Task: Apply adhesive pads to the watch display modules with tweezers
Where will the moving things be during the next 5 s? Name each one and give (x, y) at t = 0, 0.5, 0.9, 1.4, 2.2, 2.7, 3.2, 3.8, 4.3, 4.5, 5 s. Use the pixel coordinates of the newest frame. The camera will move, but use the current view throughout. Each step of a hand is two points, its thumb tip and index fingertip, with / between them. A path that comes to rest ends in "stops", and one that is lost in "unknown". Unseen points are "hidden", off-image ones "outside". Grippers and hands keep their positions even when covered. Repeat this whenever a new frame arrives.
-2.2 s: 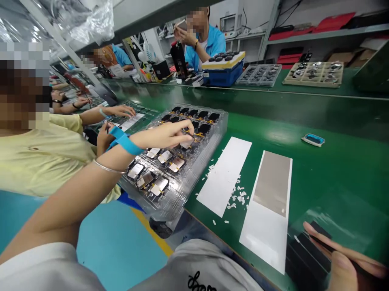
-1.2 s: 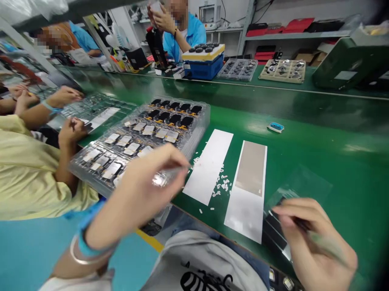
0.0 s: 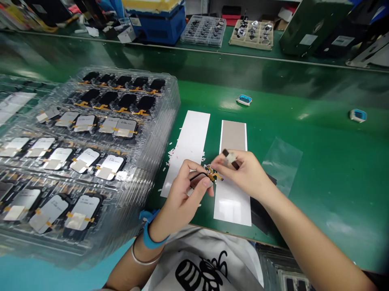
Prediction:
black tweezers with taped handle: (234, 163) (236, 167) (236, 175) (290, 170) (293, 173) (295, 174) (337, 194) (312, 188) (305, 195) stops
watch display module: (202, 177) (200, 175) (202, 177) (243, 200) (245, 200) (246, 200) (237, 184) (232, 183) (236, 185) stops
small grey adhesive pad: hidden hidden hidden hidden hidden (244, 176) (254, 174) (247, 180) (240, 185) stops
left hand: (207, 178)/(204, 178) (207, 175)/(205, 175) (208, 177)/(205, 177) (243, 201)/(246, 203) (244, 201)/(246, 205) (245, 201)/(247, 205) (243, 181)/(238, 184) (240, 183)/(233, 179) (235, 178)/(235, 180) (235, 177)/(237, 181) (234, 177)/(234, 181)
right hand: (211, 165)/(214, 170) (207, 173)/(208, 180) (216, 171)/(215, 177) (265, 167)/(265, 170) (266, 167)/(264, 172) (269, 169)/(269, 173) (290, 181)/(305, 185) (282, 180)/(290, 184) (272, 184)/(283, 189) stops

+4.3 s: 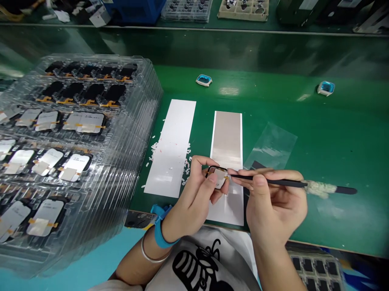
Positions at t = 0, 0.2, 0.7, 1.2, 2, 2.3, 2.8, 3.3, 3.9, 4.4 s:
black tweezers with taped handle: (289, 184) (288, 184) (289, 184) (331, 189) (326, 177) (325, 177) (370, 213) (313, 205) (305, 204) (304, 201)
watch display module: (218, 177) (218, 178) (218, 177) (214, 178) (254, 195) (253, 195) (234, 184) (223, 175) stops
clear film with black adhesive strips: (264, 162) (264, 162) (264, 162) (264, 162) (267, 174) (265, 172) (262, 167) stops
black adhesive strip: hidden hidden hidden (259, 167) (259, 167) (260, 167) (259, 183) (227, 176) stops
left hand: (215, 170)/(218, 172) (215, 169)/(219, 172) (215, 169)/(216, 172) (227, 175)/(217, 177) (257, 199)/(259, 194) (254, 199)/(259, 194) (244, 187)/(254, 179) (228, 180)/(237, 151) stops
right hand: (254, 174)/(265, 178) (254, 173)/(265, 178) (254, 173)/(266, 179) (291, 172)/(305, 177) (289, 169)/(298, 172) (288, 168)/(296, 172) (304, 192)/(333, 197) (255, 188)/(274, 191) (251, 187)/(268, 189) (251, 186)/(271, 187)

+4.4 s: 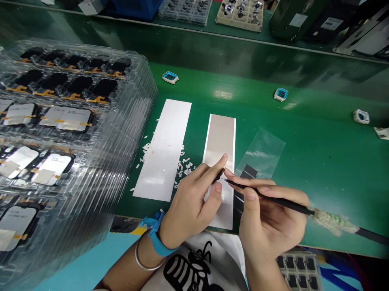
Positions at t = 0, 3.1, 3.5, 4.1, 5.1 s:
black tweezers with taped handle: (293, 206) hidden hidden (209, 196) (215, 162)
watch display module: (217, 178) hidden hidden outside outside
watch display module: (29, 79) (39, 85) (22, 70) (182, 175) (178, 175)
left hand: (219, 182)/(230, 154) (55, 78)/(38, 74) (5, 81)/(29, 58) (190, 177)/(190, 179) (185, 173)/(181, 172)

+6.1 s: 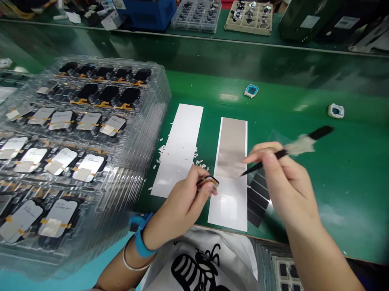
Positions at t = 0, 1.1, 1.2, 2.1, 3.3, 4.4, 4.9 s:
black tweezers with taped handle: (283, 153) (312, 201) (305, 199) (305, 200) (332, 181) (343, 185) (330, 181)
watch display module: (208, 182) (228, 184) (228, 185) (231, 185) (266, 203) (252, 199) (268, 216)
clear film with black adhesive strips: (264, 182) (264, 182) (264, 182) (264, 182) (271, 180) (278, 181) (272, 182)
left hand: (212, 183)/(213, 184) (226, 177)/(227, 180) (227, 177)/(229, 179) (229, 178)/(233, 180) (271, 222)/(272, 223) (261, 203)/(269, 202) (266, 218)/(275, 216)
right hand: (258, 154)/(242, 164) (275, 186)/(286, 191) (270, 187)/(281, 193) (270, 186)/(281, 192) (302, 174)/(306, 176) (312, 175)/(318, 178) (298, 174)/(303, 177)

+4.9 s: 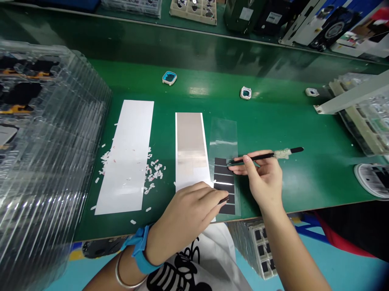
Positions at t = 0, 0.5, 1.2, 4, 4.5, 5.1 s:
black tweezers with taped handle: (264, 156) (292, 182) (260, 202) hidden (186, 210) (186, 163)
watch display module: (222, 200) (202, 186) (196, 180) outside stops
watch display module: outside outside outside (123, 217) (157, 183) (155, 181)
black adhesive strip: (222, 162) (219, 175) (194, 183) hidden hidden hidden
left hand: (221, 202)/(229, 198) (207, 186)/(216, 170) (199, 186)/(207, 154) (102, 229)/(110, 221) (163, 184)/(167, 184) (152, 182)/(153, 183)
right hand: (242, 155)/(248, 157) (257, 170)/(268, 173) (224, 189)/(236, 192) unknown

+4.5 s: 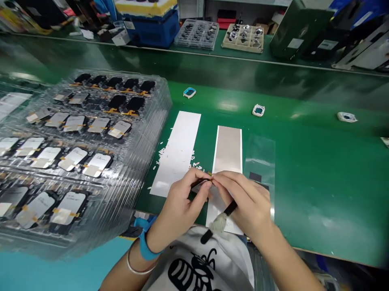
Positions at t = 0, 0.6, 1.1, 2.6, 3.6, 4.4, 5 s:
black tweezers with taped handle: (229, 210) (231, 170) (236, 172) (262, 177) (298, 200) (280, 201) (279, 201)
watch display module: (201, 181) (199, 179) (198, 178) (226, 202) (217, 183) stops
small grey adhesive pad: hidden hidden hidden (221, 181) (233, 186) (222, 185) (222, 184)
left hand: (209, 183)/(211, 184) (202, 179)/(201, 180) (202, 179)/(201, 178) (226, 204)/(230, 203) (218, 178)/(218, 181) stops
right hand: (220, 184)/(212, 178) (207, 174)/(207, 178) (205, 178)/(207, 184) (242, 172)/(245, 177) (270, 186)/(277, 192) (255, 189)/(263, 193) (253, 189)/(262, 193)

